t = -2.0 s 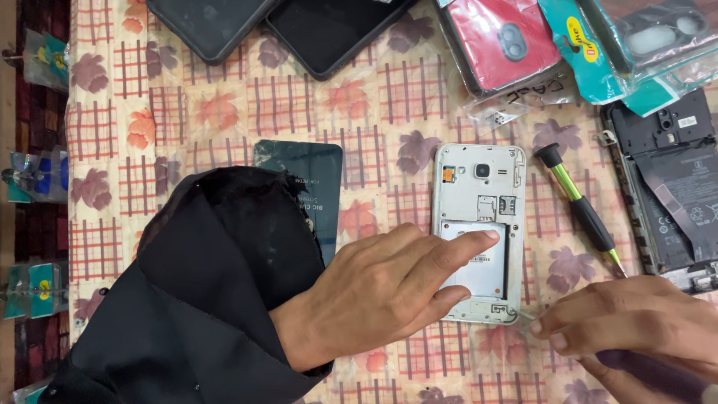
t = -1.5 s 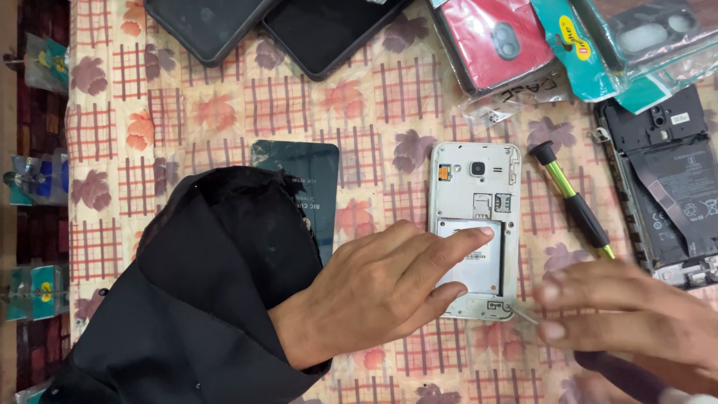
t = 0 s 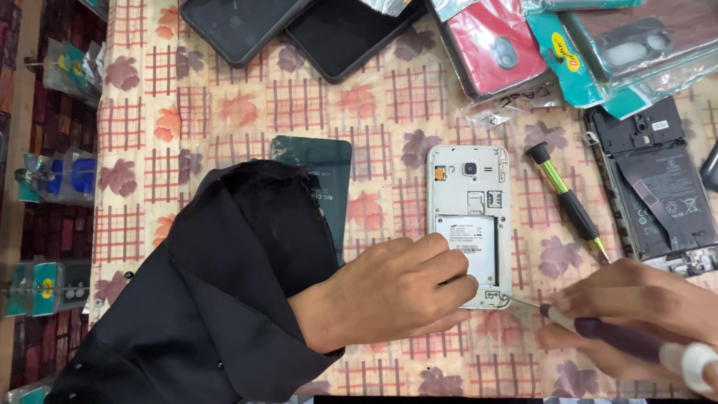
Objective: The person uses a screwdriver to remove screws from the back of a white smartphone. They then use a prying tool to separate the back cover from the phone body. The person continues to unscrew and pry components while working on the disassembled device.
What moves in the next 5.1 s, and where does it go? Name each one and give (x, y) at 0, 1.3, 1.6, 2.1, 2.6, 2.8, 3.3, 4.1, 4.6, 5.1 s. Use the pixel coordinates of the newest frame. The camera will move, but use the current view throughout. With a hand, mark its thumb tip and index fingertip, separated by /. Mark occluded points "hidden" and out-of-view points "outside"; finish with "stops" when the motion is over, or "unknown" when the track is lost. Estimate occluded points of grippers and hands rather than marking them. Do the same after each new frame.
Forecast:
purple screwdriver with white cap: (611, 333) (619, 335) (618, 320) (619, 324) (657, 223) (643, 173) (588, 188) (583, 195) (574, 186) (571, 183)
left hand: (461, 319)/(454, 289) (460, 310)/(451, 294) (459, 322)/(456, 294) (459, 321)/(455, 293) (470, 327)/(476, 268) (471, 323)/(474, 250) (477, 322)/(472, 251) (470, 305)/(476, 247) stops
right hand: (585, 346)/(569, 299) (596, 345)/(595, 322) (584, 330)/(599, 294) (573, 324)/(582, 299) (614, 233)/(681, 198) (576, 184)/outside (559, 211)/(662, 169) (559, 220)/(584, 178) (560, 211)/(628, 167) (544, 218)/(654, 153)

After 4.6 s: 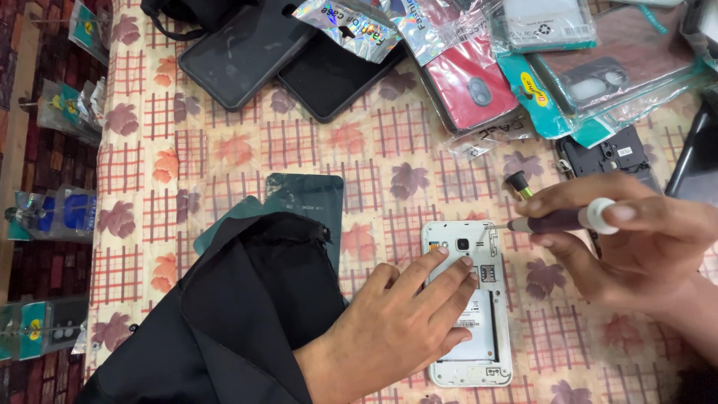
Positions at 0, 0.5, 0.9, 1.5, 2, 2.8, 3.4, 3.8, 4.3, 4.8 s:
purple screwdriver with white cap: (555, 221) (552, 220) (551, 216) (552, 225) (549, 218) (547, 224) (550, 226) (550, 218) (549, 229) (538, 230)
right hand: (545, 243)/(601, 206) (531, 251)/(622, 196) (537, 243)/(605, 194) (525, 246)/(596, 197) (549, 247)/(594, 202) (544, 248)/(590, 215) (543, 246)/(579, 206) (549, 244)/(596, 208) (535, 250)/(577, 213) (541, 248)/(582, 218)

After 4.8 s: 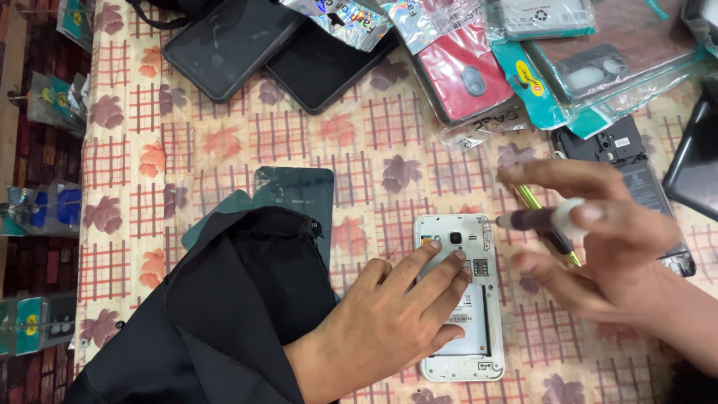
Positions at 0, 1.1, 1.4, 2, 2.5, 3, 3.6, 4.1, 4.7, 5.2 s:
white smartphone with open back: (459, 296) (459, 296) (459, 296) (459, 296) (459, 296) (459, 296) (459, 296) (459, 296) (459, 296) (451, 273)
purple screwdriver with white cap: (533, 220) (533, 227) (541, 217) (536, 211) (527, 219) (542, 225) (599, 231) (575, 231) (519, 215) (650, 228)
left hand: (456, 335)/(460, 270) (455, 334)/(462, 271) (454, 336)/(462, 273) (454, 341)/(461, 273) (454, 340)/(463, 272) (457, 338)/(466, 281) (437, 303)/(449, 292) (429, 270)/(420, 238) (450, 303)/(418, 213) (435, 267)/(404, 181)
right hand: (536, 238)/(577, 207) (528, 234)/(580, 203) (529, 234)/(595, 215) (528, 229)/(577, 198) (485, 249)/(551, 198) (518, 237)/(569, 213) (565, 229)/(697, 218) (553, 232)/(659, 217) (510, 227)/(592, 192) (647, 234)/(711, 199)

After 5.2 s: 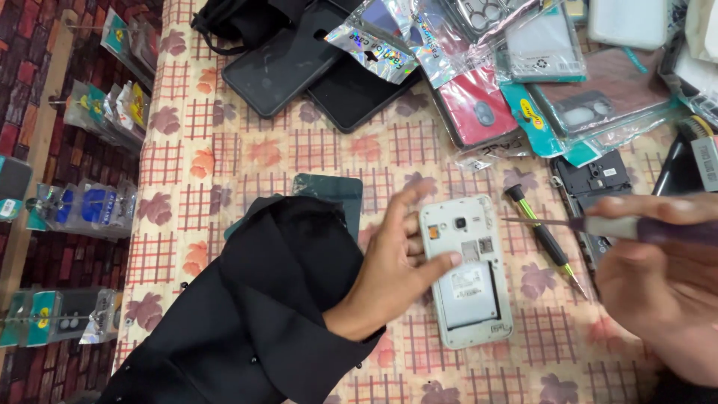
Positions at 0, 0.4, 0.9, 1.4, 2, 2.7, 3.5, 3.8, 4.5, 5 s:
white smartphone with open back: (466, 272) (474, 273) (463, 278) (467, 280) (462, 296) stops
purple screwdriver with white cap: (634, 228) (568, 210) (542, 186) (534, 210) (577, 227) (548, 245) (515, 232) (505, 243) (530, 229) (514, 219)
left hand: (459, 256)/(434, 185) (460, 252)/(463, 220) (457, 247)/(461, 230) (469, 261)/(472, 260) (466, 271)/(454, 242) (468, 265)/(458, 244) stops
right hand: (632, 233)/(678, 205) (542, 219)/(649, 184) (529, 226)/(543, 160) (493, 234)/(492, 203) (540, 230)/(678, 187) (518, 271)/(514, 228) (500, 268)/(492, 225) (521, 267)/(533, 246) (527, 230)/(535, 192) (501, 249)/(538, 193)

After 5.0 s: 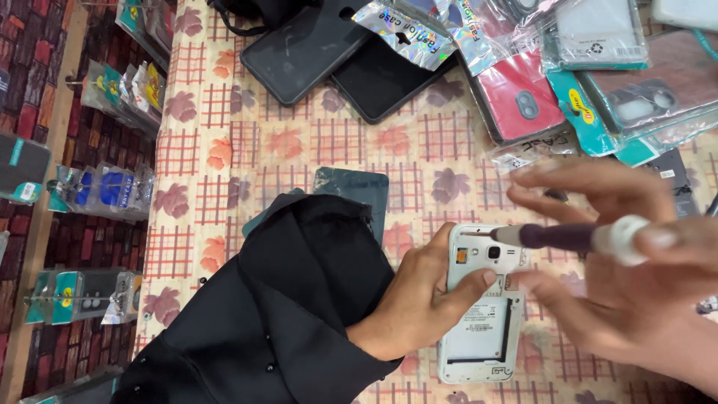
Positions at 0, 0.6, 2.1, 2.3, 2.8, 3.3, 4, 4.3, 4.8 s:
purple screwdriver with white cap: (555, 237) (558, 236) (560, 243) (551, 247) (481, 236) (474, 255) (473, 237) (476, 237) (480, 238)
left hand: (491, 275)/(478, 254) (491, 274)/(480, 251) (491, 274)/(475, 246) (490, 274)/(476, 246) (492, 275)/(474, 241) (487, 280)/(471, 242) (489, 285)/(476, 274) (490, 283)/(479, 270) (495, 284)/(482, 270)
right hand: (535, 266)/(589, 211) (550, 261)/(611, 225) (553, 259)/(619, 220) (543, 269)/(589, 235) (498, 251)/(485, 213) (498, 257)/(463, 215) (471, 251)/(455, 187) (473, 248)/(470, 190) (481, 251)/(478, 193)

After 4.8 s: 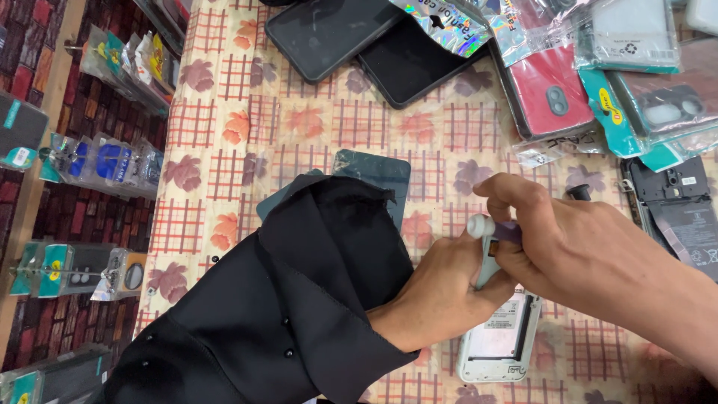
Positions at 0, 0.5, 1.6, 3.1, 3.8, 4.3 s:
purple screwdriver with white cap: (504, 231) (499, 227) (520, 246) (501, 162) (668, 273) (660, 282)
left hand: (516, 278)/(501, 264) (511, 280)/(490, 267) (518, 275)/(497, 244) (513, 269)/(491, 240) (511, 259)/(499, 242) (512, 256)/(497, 240)
right hand: (503, 244)/(506, 185) (491, 242)/(498, 179) (536, 245)/(512, 225) (468, 176)/(487, 160) (665, 290)/(672, 267) (658, 290)/(691, 253)

